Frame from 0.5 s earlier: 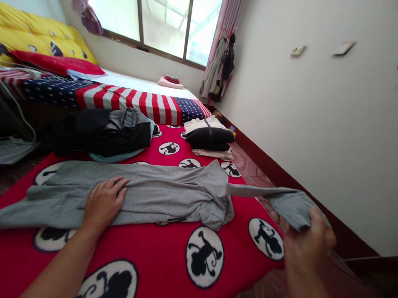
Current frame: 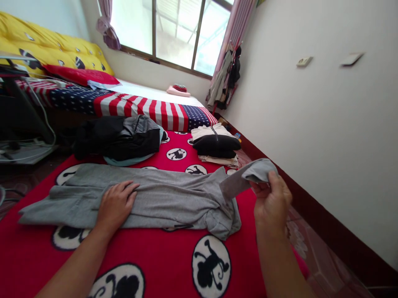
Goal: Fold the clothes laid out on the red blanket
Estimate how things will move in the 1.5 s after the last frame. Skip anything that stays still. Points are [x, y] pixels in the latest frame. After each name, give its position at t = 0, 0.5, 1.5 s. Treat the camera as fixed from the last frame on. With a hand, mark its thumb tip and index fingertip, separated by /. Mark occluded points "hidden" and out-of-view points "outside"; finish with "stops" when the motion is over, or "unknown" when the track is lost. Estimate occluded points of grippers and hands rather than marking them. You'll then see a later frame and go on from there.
gray long-sleeved shirt: [152, 199] [134, 195] [145, 196]
left hand: [135, 192]/[139, 185] [172, 190]/[153, 167] [158, 234]/[162, 236]
right hand: [270, 172]/[267, 173] [167, 170]/[169, 175] [229, 174]/[227, 175]

